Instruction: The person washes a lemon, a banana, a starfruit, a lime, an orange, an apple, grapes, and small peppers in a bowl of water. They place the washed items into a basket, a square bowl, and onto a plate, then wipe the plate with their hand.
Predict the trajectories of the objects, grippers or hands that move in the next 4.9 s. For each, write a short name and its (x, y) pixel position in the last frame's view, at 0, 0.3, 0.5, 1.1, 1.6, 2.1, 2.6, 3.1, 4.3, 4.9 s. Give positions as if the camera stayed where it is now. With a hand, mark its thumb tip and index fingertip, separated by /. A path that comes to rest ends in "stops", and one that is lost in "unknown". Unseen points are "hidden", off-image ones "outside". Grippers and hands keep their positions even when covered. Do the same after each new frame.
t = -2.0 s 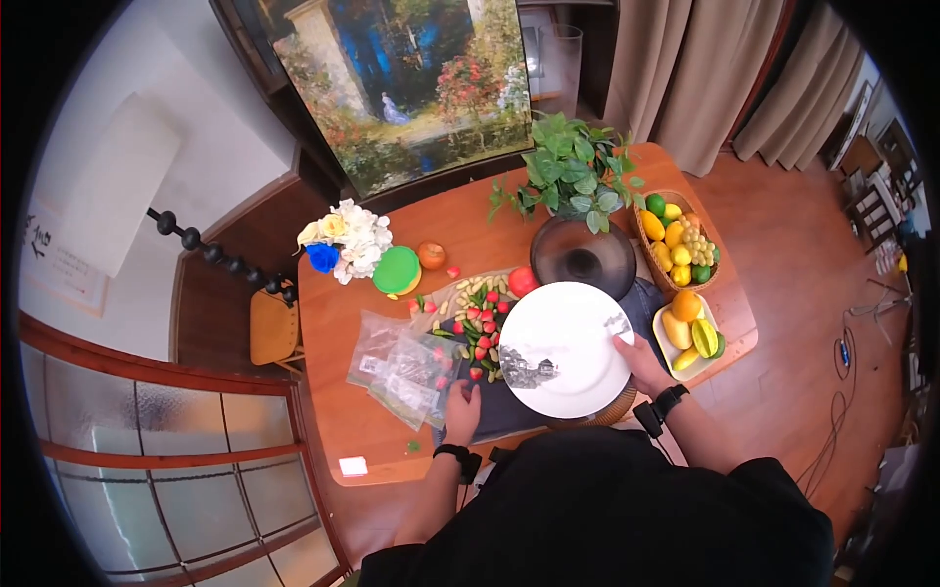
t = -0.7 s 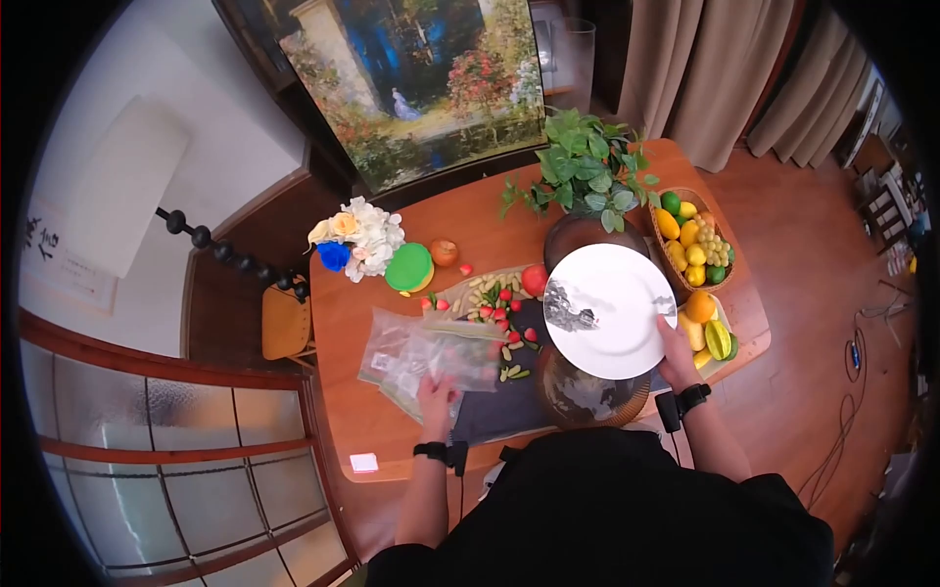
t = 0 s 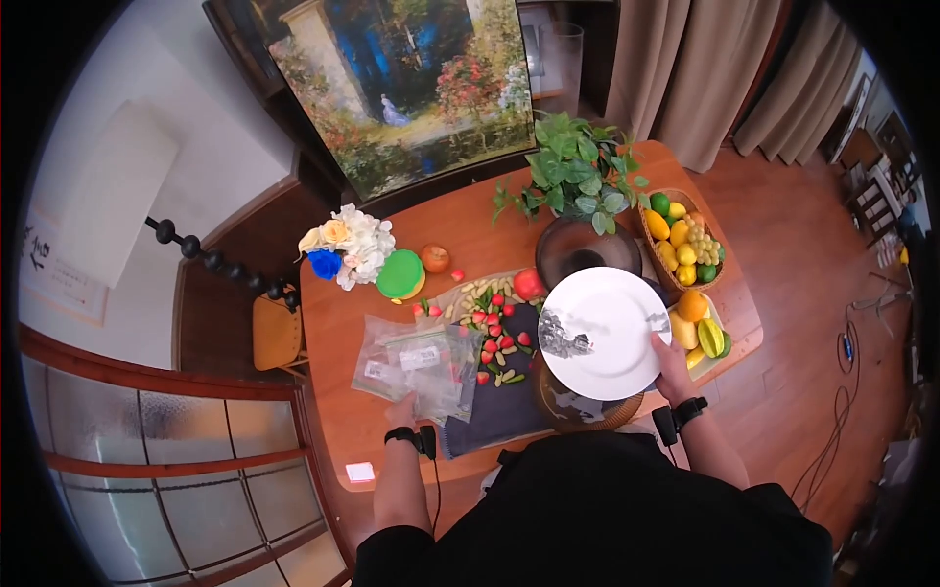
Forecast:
white plate with ink painting: (604, 333) (608, 335) (609, 336) (611, 339) (608, 341) (593, 343) (500, 378) (456, 423) (471, 416) (468, 409)
clear plastic bag with label: (426, 368) (426, 363) (434, 361) (443, 353) (381, 371) (381, 381) stops
red apple: (527, 283) (527, 283) (527, 283) (527, 283) (527, 283) (527, 283) (527, 283) (527, 283) (537, 308) (575, 380)
left hand: (414, 388)/(411, 392) (416, 383)/(404, 382) (424, 379)/(417, 378) (426, 377)/(430, 379) (375, 398)/(379, 389) (360, 396)/(370, 388) (433, 399)/(445, 387) (427, 452)/(423, 437) (443, 437)/(432, 438) (566, 399)/(558, 367)
right hand: (653, 334)/(647, 326) (657, 336)/(651, 329) (658, 337)/(652, 330) (657, 342)/(651, 333) (656, 342)/(650, 335) (643, 340)/(637, 332) (543, 356)/(534, 353) (523, 340)/(520, 334) (542, 325)/(543, 289) (579, 372)/(580, 365)

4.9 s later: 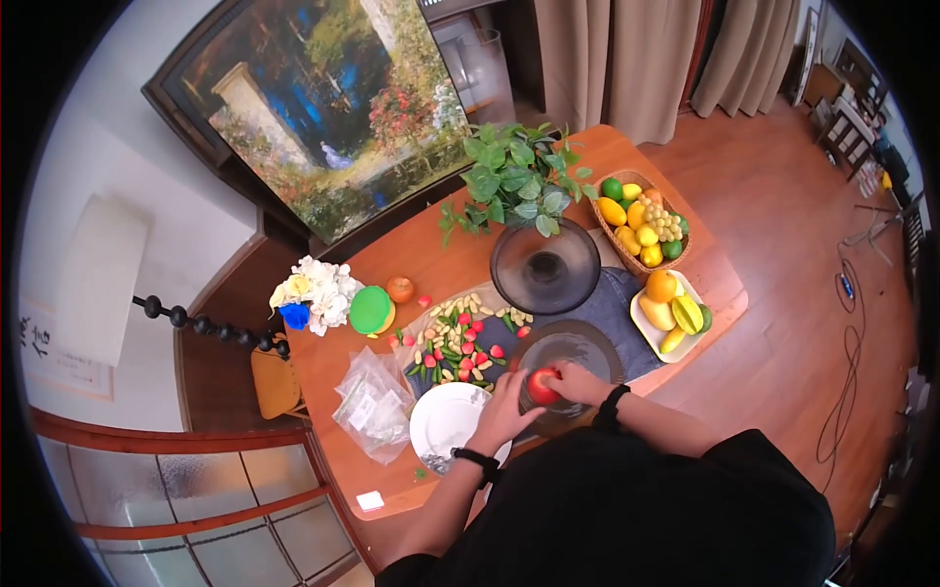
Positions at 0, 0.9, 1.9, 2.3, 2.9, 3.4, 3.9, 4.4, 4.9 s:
red apple: (543, 386) (557, 391) (546, 391) (559, 389) (546, 387) (562, 394) stops
left hand: (536, 406)/(523, 376) (549, 369)/(553, 381) (548, 380)/(539, 382) (548, 367)/(554, 373) (536, 361)/(557, 384) (565, 380)/(550, 376) (546, 375)/(541, 378) (538, 366)/(554, 384) (545, 380)/(552, 388)
right hand: (547, 377)/(550, 368) (553, 371)/(551, 366) (569, 360)/(568, 363) (554, 365)/(557, 374) (545, 375)/(548, 372) (552, 368)/(546, 392) (553, 376)/(549, 384) (551, 374)/(553, 373) (562, 406)/(556, 369)

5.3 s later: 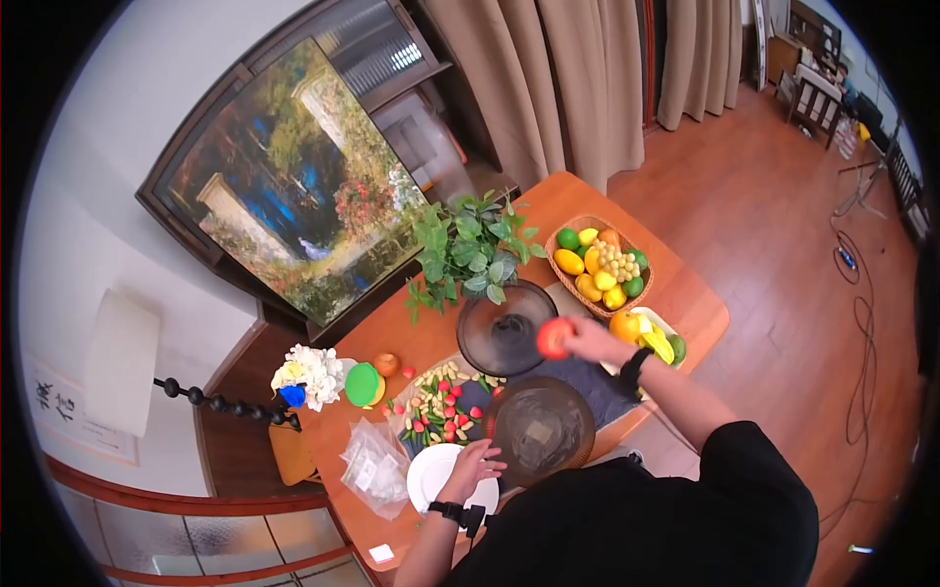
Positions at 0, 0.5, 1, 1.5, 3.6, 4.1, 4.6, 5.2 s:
red apple: (555, 338) (574, 246) stops
brownish-red round fruit: (385, 362) (385, 362) (385, 362) (385, 362) (514, 442) (525, 435) (511, 451) (552, 393)
left hand: (485, 444)/(491, 442) (462, 471)/(470, 468) (463, 476)/(470, 472) (406, 452)/(407, 449) (511, 434)/(506, 426) (508, 426)/(514, 430) (493, 431)/(514, 441) (488, 448)/(493, 447)
right hand: (561, 342)/(559, 324) (572, 242)/(580, 232) (566, 241)/(573, 221) (587, 254)/(584, 233) (550, 408)/(552, 410) (515, 417)/(515, 435) (501, 447)/(505, 436) (556, 406)/(557, 384)

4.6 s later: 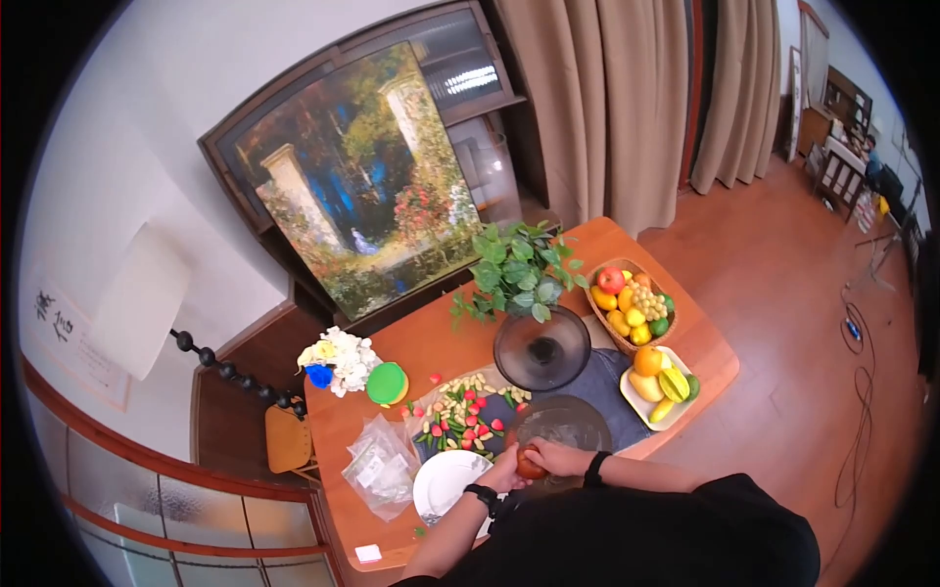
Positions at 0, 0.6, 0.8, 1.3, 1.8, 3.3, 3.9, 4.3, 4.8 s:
brownish-red round fruit: (530, 462) (583, 406) (638, 392) (650, 400) stops
left hand: (516, 441)/(534, 454) (511, 455)/(514, 456) (510, 460)/(514, 460) (515, 459)/(518, 460) (509, 460)/(514, 460) (450, 426)/(435, 418) (450, 427)/(444, 423) (451, 423)/(445, 418) (440, 422)/(434, 415)
right hand: (527, 453)/(529, 446) (590, 415)/(591, 397) (639, 394)/(649, 384) (650, 404)/(669, 392) (644, 408)/(665, 388) (468, 410)/(468, 390) (475, 410)/(475, 399) stops

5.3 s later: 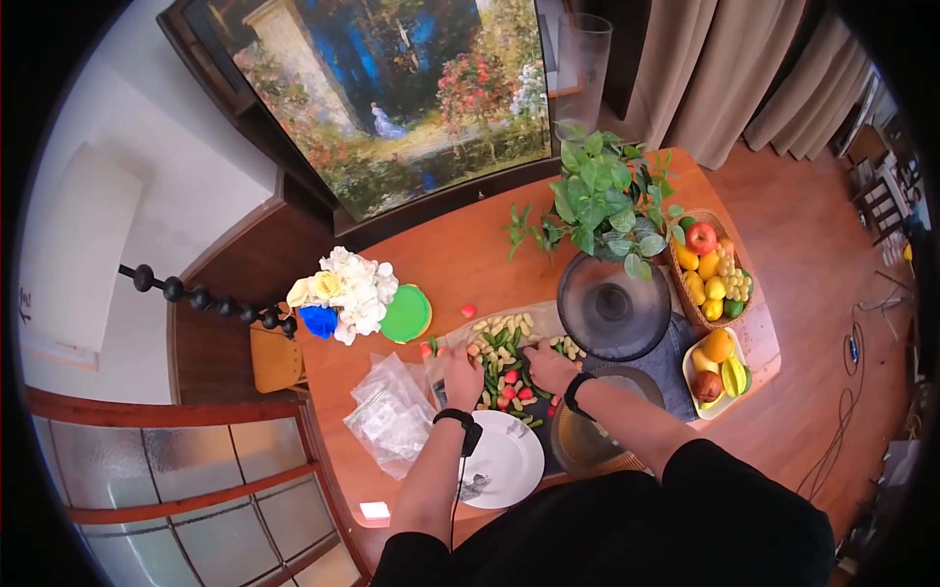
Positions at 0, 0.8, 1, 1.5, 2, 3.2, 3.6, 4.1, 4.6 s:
handful of small strawberries: (473, 361) (531, 388) (566, 405) (606, 442) (612, 468) stops
handful of small strawberries: (539, 365) (552, 380) (594, 403) (620, 427) hidden hidden hidden hidden hidden
handful of small strawberries: hidden hidden hidden (509, 391) (509, 391) (495, 395) (541, 423) (594, 425) hidden
left hand: (473, 361)/(465, 343) (521, 391)/(518, 377) (554, 404)/(557, 393) (595, 438)/(594, 421) (507, 401)/(504, 393) (503, 395)/(504, 391) (543, 419)/(544, 415) (587, 426)/(584, 414) (516, 392)/(512, 371)
right hand: (535, 373)/(529, 354) (549, 379)/(552, 377) (590, 395)/(587, 399) (617, 440)/(620, 428) (572, 404)/(570, 381) (524, 393)/(525, 389) (560, 390)/(558, 381) (624, 414)/(616, 398) (561, 371)/(562, 370)

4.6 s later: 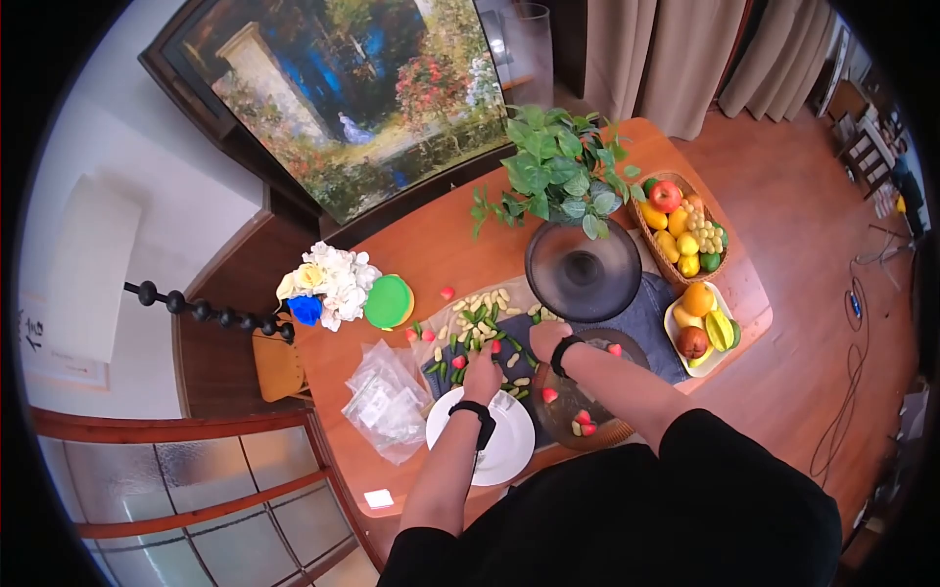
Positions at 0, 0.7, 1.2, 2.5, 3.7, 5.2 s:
small strawberry: (495, 346) (527, 355) (561, 369) stops
left hand: (496, 363)/(490, 343) (525, 361)/(518, 345) (534, 387)/(538, 363) (468, 359)/(464, 350) (433, 330)/(422, 330) (445, 292)/(444, 291)
right hand: (539, 339)/(541, 339) (575, 368)/(571, 359) (633, 393)/(634, 377) (636, 392)/(633, 374) (650, 394)/(649, 384) (664, 402)/(662, 394)

